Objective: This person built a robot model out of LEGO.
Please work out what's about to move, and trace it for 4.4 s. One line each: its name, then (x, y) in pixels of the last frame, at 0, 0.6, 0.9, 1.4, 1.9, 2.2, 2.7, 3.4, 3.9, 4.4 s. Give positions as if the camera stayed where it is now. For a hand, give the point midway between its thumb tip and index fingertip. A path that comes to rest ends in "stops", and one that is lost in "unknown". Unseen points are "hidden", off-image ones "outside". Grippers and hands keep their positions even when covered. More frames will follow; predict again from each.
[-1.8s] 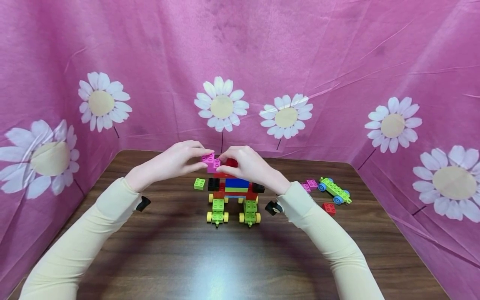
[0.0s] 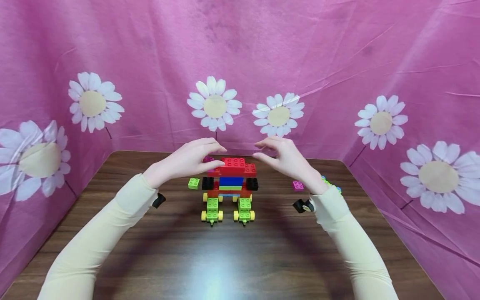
pink square LEGO brick: (305, 181) (305, 181) (305, 181) (305, 181) (306, 180) (306, 176) (295, 166) (273, 161) (263, 163) (259, 164)
left hand: (228, 161) (239, 166) (240, 166) (240, 166) (240, 166) (240, 166) (241, 166) (247, 168) (251, 170) (251, 171)
right hand: (259, 153) (298, 166) (308, 170) (312, 177) (312, 182) (313, 177) (303, 167) (280, 163) (270, 165) (265, 167)

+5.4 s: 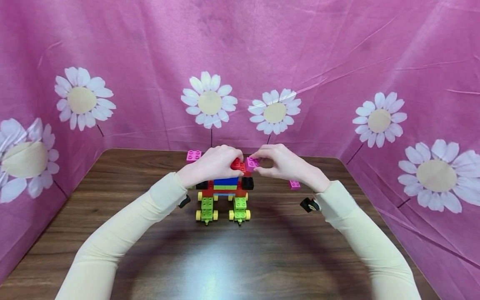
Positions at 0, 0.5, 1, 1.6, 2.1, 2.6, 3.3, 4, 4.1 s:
pink square LEGO brick: (295, 183) (295, 183) (295, 183) (295, 183) (295, 183) (295, 184) (291, 178) (279, 168) (278, 168)
right hand: (257, 166) (256, 166) (254, 166) (286, 159) (299, 177) (300, 186) (296, 178) (283, 169) (282, 168)

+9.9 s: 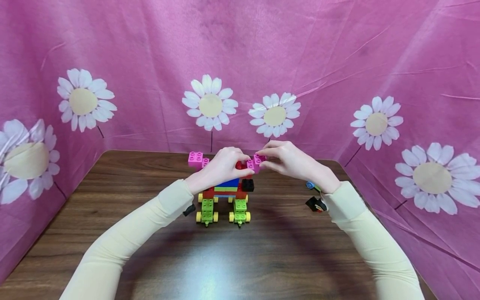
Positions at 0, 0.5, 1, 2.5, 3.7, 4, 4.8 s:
red square LEGO brick: (318, 209) (318, 209) (318, 209) (318, 209) (307, 192) (295, 179) (268, 146)
left hand: (257, 170) (257, 170) (256, 168) (222, 165) stops
right hand: (263, 161) (262, 162) (265, 161) (316, 197) (311, 194) (299, 181) (273, 147)

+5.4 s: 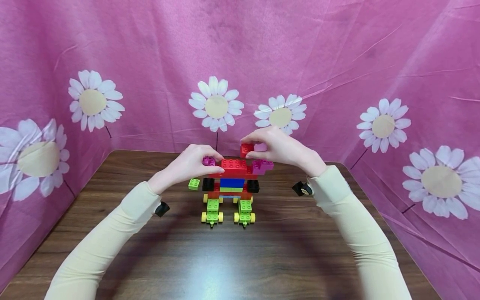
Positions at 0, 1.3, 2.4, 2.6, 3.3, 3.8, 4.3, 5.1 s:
red square LEGO brick: (247, 150) (234, 159) stops
right hand: (249, 152) (235, 162) stops

